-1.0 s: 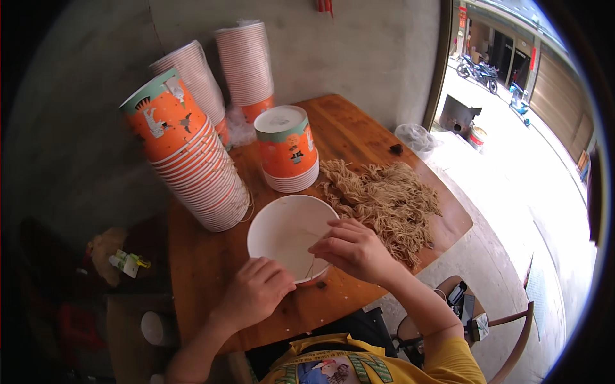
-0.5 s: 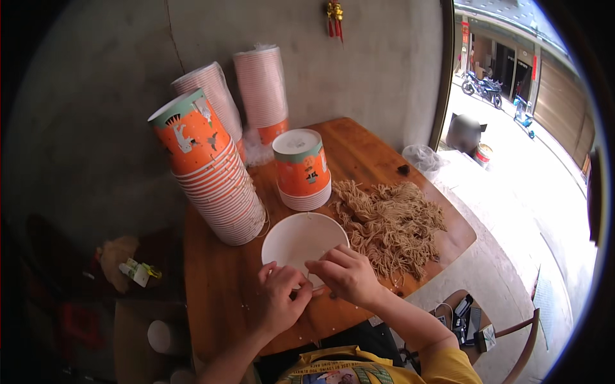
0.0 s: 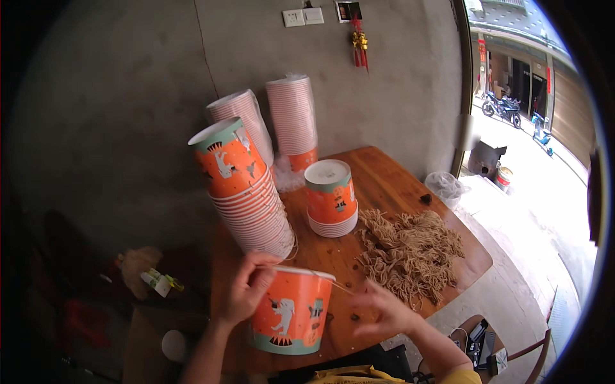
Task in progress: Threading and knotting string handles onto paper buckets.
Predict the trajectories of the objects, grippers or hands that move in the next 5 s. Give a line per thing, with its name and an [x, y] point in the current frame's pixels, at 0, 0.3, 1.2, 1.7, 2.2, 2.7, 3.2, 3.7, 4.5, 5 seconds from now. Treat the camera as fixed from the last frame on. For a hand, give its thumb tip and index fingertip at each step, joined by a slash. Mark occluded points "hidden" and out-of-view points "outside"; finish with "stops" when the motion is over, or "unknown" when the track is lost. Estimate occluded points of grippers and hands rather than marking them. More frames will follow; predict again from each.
orange paper bucket with string handle: [291, 310] [239, 224] [223, 154] [229, 155] stops
orange paper bucket: [330, 191] [330, 191] [331, 194] [329, 187] [357, 191] [323, 268] [317, 264] [325, 266] stops
left hand: [273, 270]/[277, 264] [197, 168]/[207, 164] [199, 168]/[192, 150] [254, 249]/[252, 233] [334, 262]/[326, 238] [325, 287]/[326, 271] [340, 291]/[343, 277] [280, 291]/[289, 272] [377, 309]/[383, 302] [397, 288]/[394, 286]
right hand: [350, 330]/[341, 297] [293, 278]/[283, 215] [315, 196]/[318, 175] [318, 179]/[314, 170] [404, 180]/[393, 172] [363, 295]/[354, 290] [415, 253]/[418, 253] [404, 244]/[407, 246] [396, 262]/[394, 244] [412, 250]/[398, 245]

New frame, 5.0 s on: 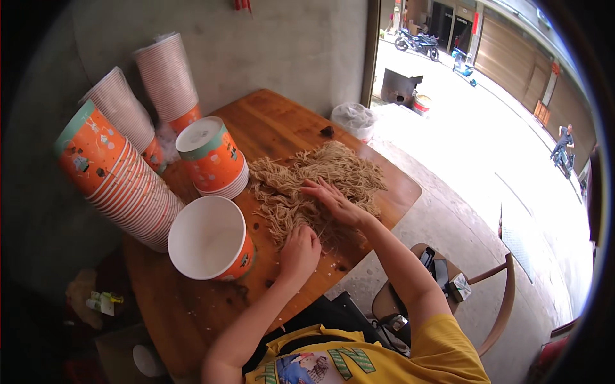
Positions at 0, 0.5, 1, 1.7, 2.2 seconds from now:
piece of tan string: hidden [275, 271] [306, 287] [260, 271] [271, 266]
left hand: [313, 238]/[309, 236] [241, 335]/[237, 331] [243, 345]/[247, 334] [195, 267]/[200, 260] [210, 254]/[214, 243]
right hand: [318, 192]/[302, 189] [313, 197]/[303, 189] [252, 332]/[240, 321] [263, 276]/[262, 276] [252, 265]/[250, 260]

